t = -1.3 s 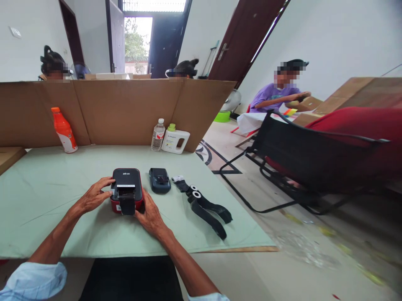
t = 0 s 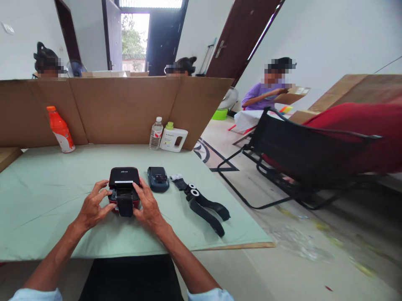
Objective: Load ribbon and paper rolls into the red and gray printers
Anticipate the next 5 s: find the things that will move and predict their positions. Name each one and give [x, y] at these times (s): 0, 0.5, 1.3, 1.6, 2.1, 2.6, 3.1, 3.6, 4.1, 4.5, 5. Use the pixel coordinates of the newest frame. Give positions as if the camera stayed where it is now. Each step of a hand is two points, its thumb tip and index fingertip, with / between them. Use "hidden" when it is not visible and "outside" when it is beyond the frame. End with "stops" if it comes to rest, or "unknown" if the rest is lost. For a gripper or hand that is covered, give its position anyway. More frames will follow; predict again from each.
red and black printer: [124, 190] [125, 189] [123, 186] [123, 186] [123, 187] [124, 176] stops
black ribbon roll: [125, 204] [125, 204] [124, 199] [127, 196] [127, 192] [123, 180] [121, 172] [135, 184] [181, 174] [217, 170] [209, 188]
left hand: [113, 202]/[113, 195] [109, 180]/[115, 179] [115, 176]/[119, 169] [114, 177]/[118, 169] [110, 177]/[115, 172] [116, 185]/[122, 179] [122, 186]/[125, 184] [121, 179]/[125, 181] [162, 171]/[163, 176] [197, 164]/[199, 167] [201, 195]/[201, 180]
right hand: [130, 203]/[133, 182] [130, 203]/[132, 174] [132, 194]/[123, 191] [134, 191]/[125, 189] [133, 186]/[125, 185] [125, 173]/[122, 178] [121, 166]/[129, 175] [135, 177]/[134, 179] [203, 183]/[199, 183] [239, 177]/[236, 182] [233, 197]/[230, 200]

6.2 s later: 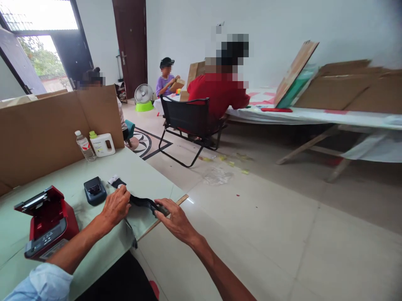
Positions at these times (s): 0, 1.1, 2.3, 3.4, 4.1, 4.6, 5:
black ribbon roll: [141, 201] [124, 204] stops
black marbled ribbon roll: [126, 213] [104, 220] [54, 257] [52, 254] [51, 264] [65, 272] [62, 272]
left hand: [127, 206]/[128, 203] [97, 227]/[96, 216] [43, 275]/[46, 256] [41, 266]/[47, 251] [35, 267]/[46, 254] [47, 275]/[56, 273] [47, 294]/[56, 276]
right hand: [157, 211]/[152, 203] [104, 234]/[105, 218] [48, 279]/[48, 291] [46, 259]/[57, 272] [47, 265]/[48, 269] [48, 274]/[59, 278] [58, 264]/[67, 277]

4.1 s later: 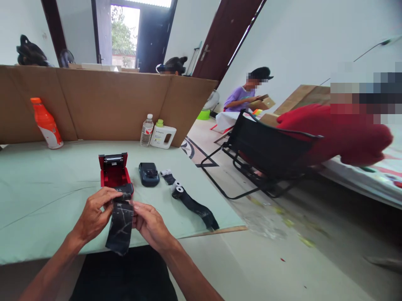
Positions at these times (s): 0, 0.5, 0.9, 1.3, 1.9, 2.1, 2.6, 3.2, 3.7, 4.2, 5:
black marbled ribbon roll: [122, 206] [130, 218] [128, 216] [128, 219] [125, 206] [121, 184] [119, 188] [116, 188] [116, 189] [117, 188] [126, 176]
left hand: [117, 201]/[126, 197] [127, 213]/[128, 215] [128, 227]/[128, 217] [128, 227]/[129, 224] [121, 211]/[126, 209] [115, 184]/[119, 184] [111, 185]/[115, 184] [109, 184]/[112, 186] [110, 185]/[113, 187] [111, 184]/[113, 186] [116, 175]/[120, 178]
right hand: [130, 206]/[123, 209] [126, 212]/[128, 219] [133, 210]/[132, 223] [131, 218]/[127, 216] [132, 205]/[130, 211] [126, 183]/[120, 185] [126, 181]/[117, 182] [125, 180]/[117, 182] [125, 182]/[117, 184] [126, 182]/[118, 183] [129, 172]/[124, 173]

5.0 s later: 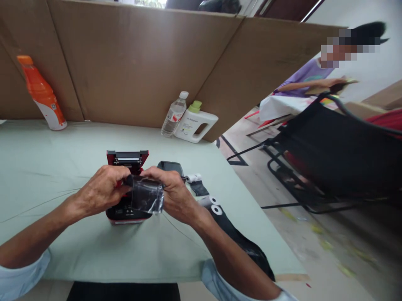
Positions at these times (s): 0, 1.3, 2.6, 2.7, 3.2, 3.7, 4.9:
black marbled ribbon roll: [141, 190] [134, 202] [107, 194] [108, 192] [89, 179] [110, 184] [112, 182]
left hand: [125, 184]/[130, 190] [122, 193]/[123, 197] [116, 192]/[114, 193] [111, 192]/[111, 189] [82, 180]/[83, 184] [105, 187]/[107, 190] [102, 189]/[106, 187]
right hand: [145, 184]/[139, 186] [143, 195]/[135, 198] [131, 214]/[129, 197] [140, 210]/[135, 193] [160, 200]/[153, 196] [156, 200]/[149, 195] [156, 221]/[156, 198]

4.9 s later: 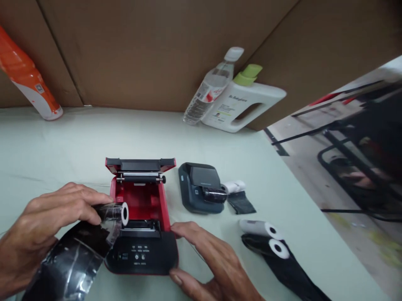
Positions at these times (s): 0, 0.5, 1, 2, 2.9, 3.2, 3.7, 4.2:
red and black printer: [141, 217] [141, 217] [141, 217] [141, 217] [141, 217] [141, 217] [134, 209] [132, 228]
black marbled ribbon roll: [108, 217] [110, 217] [112, 216] [135, 225] [138, 230] [135, 239] [131, 241] [127, 266]

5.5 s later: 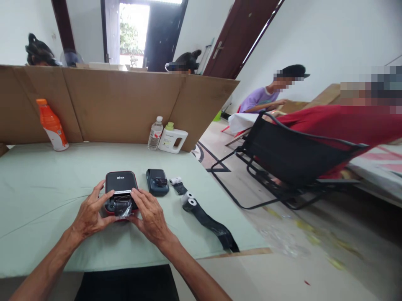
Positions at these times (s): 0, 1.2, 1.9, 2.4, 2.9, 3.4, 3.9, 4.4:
red and black printer: [121, 195] [121, 194] [81, 191] [72, 188] stops
small gray printer: [158, 182] [158, 182] [158, 182] [158, 182] [158, 182] [158, 176] [149, 178] [136, 188]
black marbled ribbon roll: [121, 207] [121, 207] [77, 200] [64, 198] [62, 195] stops
left hand: [116, 215]/[115, 192] [117, 214]/[111, 187] [78, 208]/[69, 184] unknown
right hand: [127, 214]/[129, 192] [128, 212]/[136, 186] [84, 209]/[92, 181] [72, 208]/[87, 178] [136, 193]/[139, 176] [159, 187]/[168, 176] [151, 192]/[155, 179] [140, 204]/[144, 187]

